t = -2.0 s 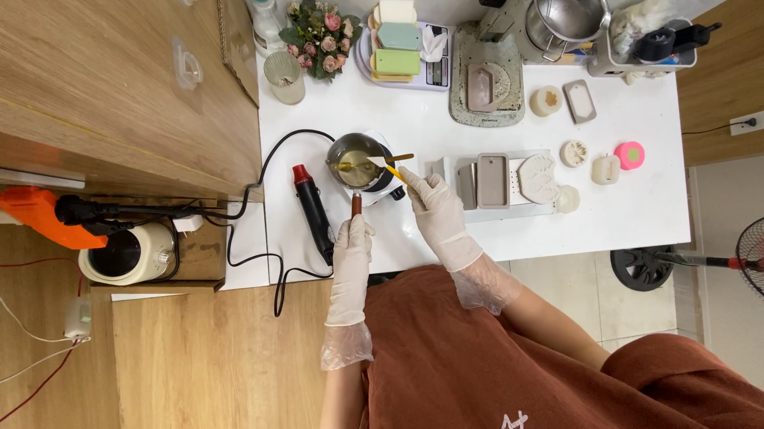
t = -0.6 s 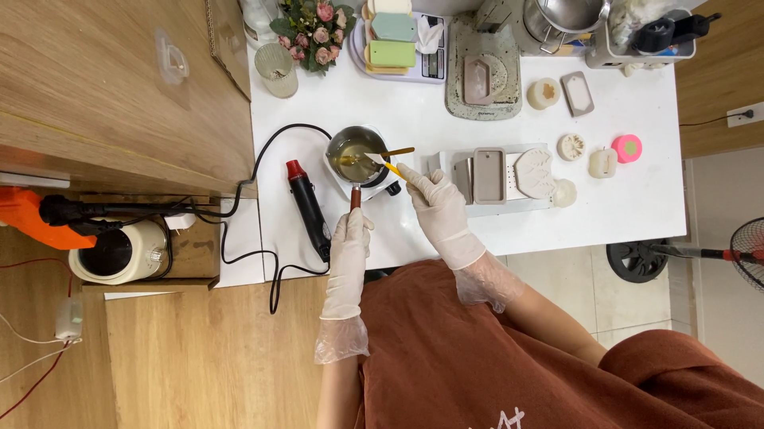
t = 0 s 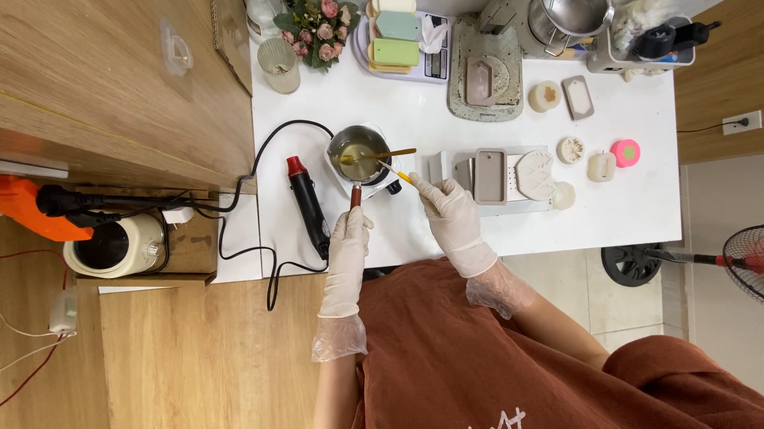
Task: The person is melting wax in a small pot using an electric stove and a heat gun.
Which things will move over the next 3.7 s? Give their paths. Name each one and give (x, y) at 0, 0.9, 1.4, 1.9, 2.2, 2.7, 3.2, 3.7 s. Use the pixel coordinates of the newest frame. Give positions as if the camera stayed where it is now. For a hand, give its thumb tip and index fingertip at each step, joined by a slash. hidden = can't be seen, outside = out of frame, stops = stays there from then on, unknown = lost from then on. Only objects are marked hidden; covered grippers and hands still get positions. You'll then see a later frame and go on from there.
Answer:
small steel pot with wooden handle: (358, 156) (306, 154) (309, 163) (306, 164) (321, 158) (327, 151) (321, 147) (312, 167)
yellow-handled spatula: (402, 175) (419, 185) (416, 171) (412, 183) (416, 178) (419, 187) stops
crumpled white tissue: (432, 35) (432, 35) (432, 35) (432, 35) (432, 35) (432, 35) (432, 35) (426, 49)
left hand: (356, 210)/(369, 227) (314, 218)/(331, 235) (317, 229)/(335, 243) (316, 232)/(334, 247) (324, 225)/(342, 241) (335, 216)/(352, 208) (339, 207)/(353, 209) (338, 229)/(353, 226)
right hand: (423, 197)/(411, 175) (433, 201)/(424, 181) (426, 180)/(418, 166) (427, 209)/(426, 193) (428, 211)/(424, 195) (408, 209)/(411, 183) (461, 62)/(459, 46) (431, 43)/(432, 39)

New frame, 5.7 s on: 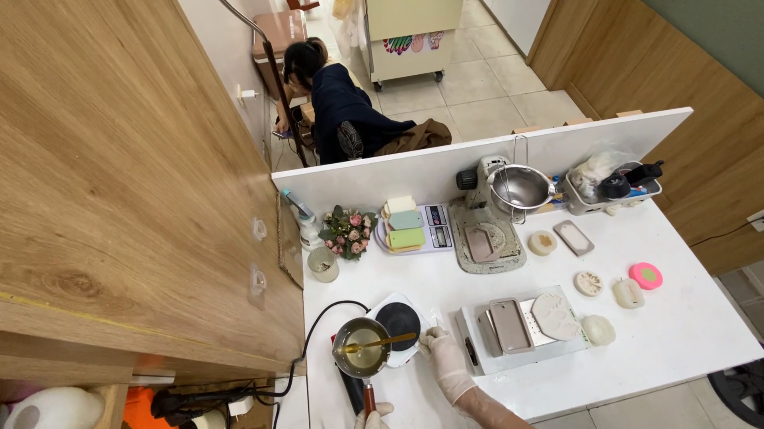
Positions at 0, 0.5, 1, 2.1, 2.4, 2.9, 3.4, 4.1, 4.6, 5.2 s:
crumpled white tissue: (426, 338) (430, 334) (428, 324) (421, 313) (426, 336) (423, 341) (426, 332) (424, 329) (424, 331) (406, 375)
right hand: (420, 340)/(422, 338) (426, 338)/(427, 334) (426, 329)/(427, 326) (427, 325)/(416, 305) (423, 331)/(429, 345) (421, 354)/(420, 337) (433, 340)/(427, 335) (430, 335)/(428, 330) (423, 340)/(424, 334) (409, 380)/(407, 374)

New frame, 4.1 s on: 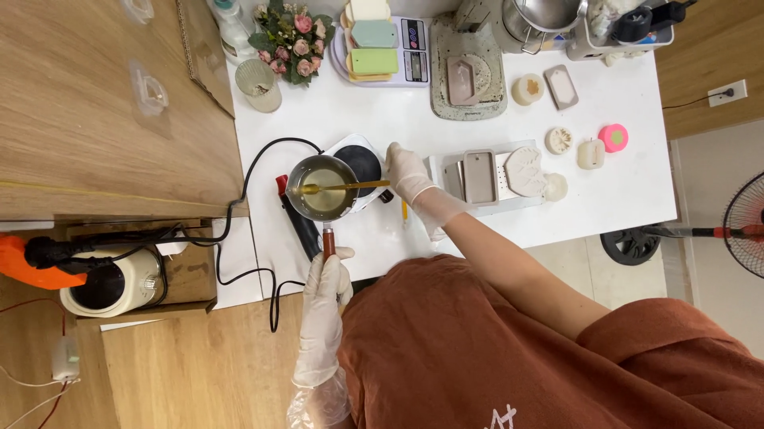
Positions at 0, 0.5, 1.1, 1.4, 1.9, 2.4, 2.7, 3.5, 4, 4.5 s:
small steel pot with wooden handle: (322, 189) (321, 189) (312, 191) (306, 195) (308, 194) (299, 199) (296, 198) (305, 193) (289, 198) (290, 198)
crumpled white tissue: (388, 161) (389, 162) (362, 206) (376, 198) (345, 210) (335, 214) (337, 208) (351, 202) (350, 206) (370, 201)
left hand: (330, 258)/(351, 254) (329, 258)/(350, 253) (324, 258)/(343, 253) (321, 264)/(340, 258) (323, 263)/(341, 257) (316, 268)/(335, 259) (312, 269)/(331, 263) (318, 264)/(336, 259) (306, 266)/(323, 261) (306, 267)/(324, 263)
right hand: (393, 168)/(392, 162) (385, 172)/(388, 166) (365, 210)/(363, 205) (374, 199)/(372, 198) (349, 225)/(345, 209) (346, 227)/(341, 202) (352, 226)/(340, 202) (372, 225)/(353, 199) (367, 232)/(347, 204) (397, 206)/(366, 194)

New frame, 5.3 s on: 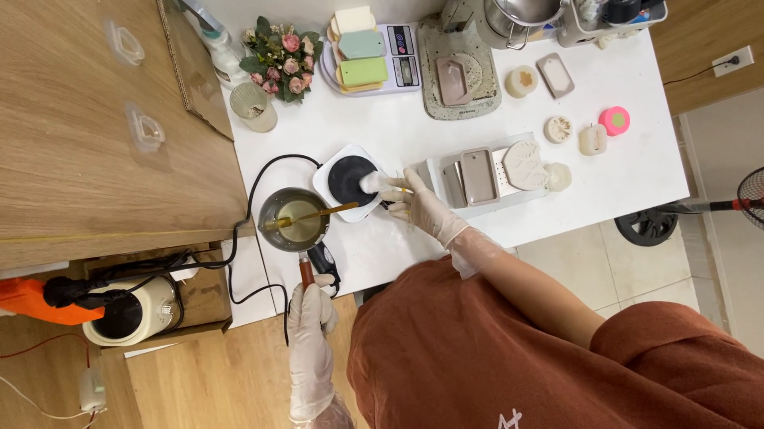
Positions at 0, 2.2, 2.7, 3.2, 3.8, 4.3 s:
crumpled white tissue: (371, 182) (356, 170) (362, 179) (389, 172) (332, 180) (354, 160)
right hand: (407, 170)/(385, 183) (358, 172)/(359, 164) (362, 191)/(363, 185) (386, 182)/(384, 177) (337, 182)/(332, 181) (355, 163)/(353, 159)

